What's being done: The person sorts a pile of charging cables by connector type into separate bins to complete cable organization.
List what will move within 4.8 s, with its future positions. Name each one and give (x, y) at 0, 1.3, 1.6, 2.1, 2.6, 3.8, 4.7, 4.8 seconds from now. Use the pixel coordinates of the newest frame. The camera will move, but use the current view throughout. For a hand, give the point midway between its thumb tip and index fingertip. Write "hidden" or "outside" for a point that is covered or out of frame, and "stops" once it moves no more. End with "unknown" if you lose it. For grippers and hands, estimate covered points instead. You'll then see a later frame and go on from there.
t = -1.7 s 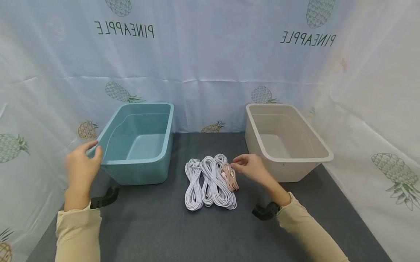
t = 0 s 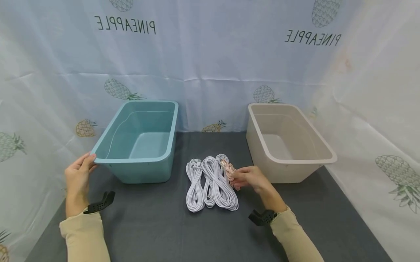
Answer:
small pink coiled cable: (228, 170) (179, 134) (172, 127) (160, 132) (156, 147) stops
left hand: (90, 153) (93, 153) (93, 153) (92, 153) (96, 153) (97, 155) stops
right hand: (232, 178) (183, 140) (174, 132) (160, 123) (174, 130) (209, 157) (235, 173) (235, 175)

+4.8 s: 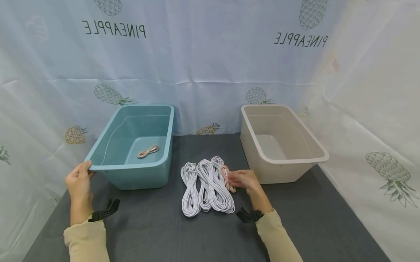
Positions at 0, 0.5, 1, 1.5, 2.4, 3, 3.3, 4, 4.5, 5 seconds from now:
small pink coiled cable: (227, 177) (227, 176) (227, 177) (228, 174) (212, 162) (191, 147) (183, 139) (160, 127) (152, 156) (152, 156)
right hand: (230, 177) (227, 184) (228, 184) (230, 180) (214, 168) (192, 151) (183, 143) (160, 128) (166, 135) (174, 142)

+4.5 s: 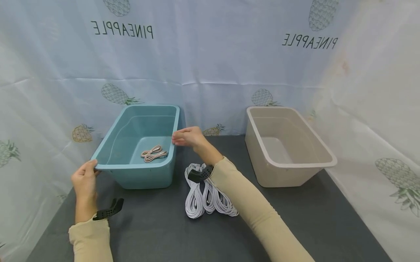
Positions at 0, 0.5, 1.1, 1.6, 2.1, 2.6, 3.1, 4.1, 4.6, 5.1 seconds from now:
small pink coiled cable: (237, 185) (237, 185) (237, 185) (237, 185) (237, 185) (237, 185) (237, 185) (235, 185) (234, 182) (224, 176)
right hand: (170, 135) (179, 142) (196, 154) (215, 162) (228, 176) (240, 185) (244, 189) (237, 191) (236, 187) (226, 181)

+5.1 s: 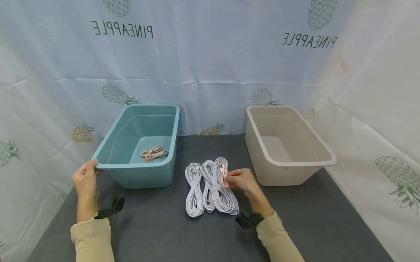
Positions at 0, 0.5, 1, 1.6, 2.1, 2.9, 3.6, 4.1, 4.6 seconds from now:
small pink coiled cable: (224, 175) (214, 164) (200, 151) (180, 140) (167, 131) (168, 143) stops
left hand: (93, 162) (93, 162) (92, 163) (92, 161) (91, 161) (92, 162) (92, 160) (88, 170) (99, 186)
right hand: (226, 180) (216, 167) (201, 154) (180, 142) (165, 133) (167, 135) (188, 141) (215, 144) (243, 144)

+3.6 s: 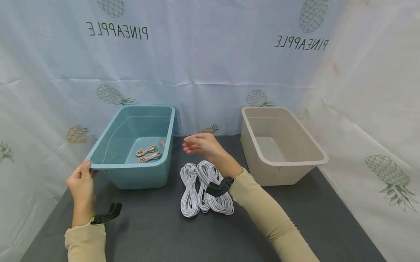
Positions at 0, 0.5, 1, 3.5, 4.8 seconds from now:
large white coiled cable: (189, 190) (189, 190) (189, 190) (190, 189) (186, 181)
left hand: (86, 161) (82, 170) (93, 187) (187, 198) (185, 187)
right hand: (183, 141) (209, 144) (237, 144) (321, 160) unknown

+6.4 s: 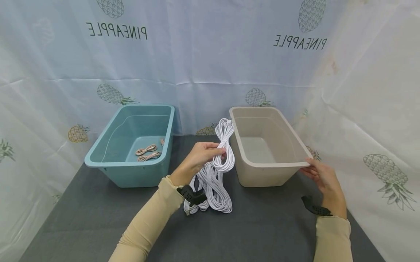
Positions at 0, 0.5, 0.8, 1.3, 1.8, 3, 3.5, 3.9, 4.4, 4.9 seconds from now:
large white coiled cable: (224, 145) (237, 131) (245, 123) (241, 142) stops
left hand: (225, 151) (240, 136) (246, 125) (236, 132) (224, 146) (204, 178) stops

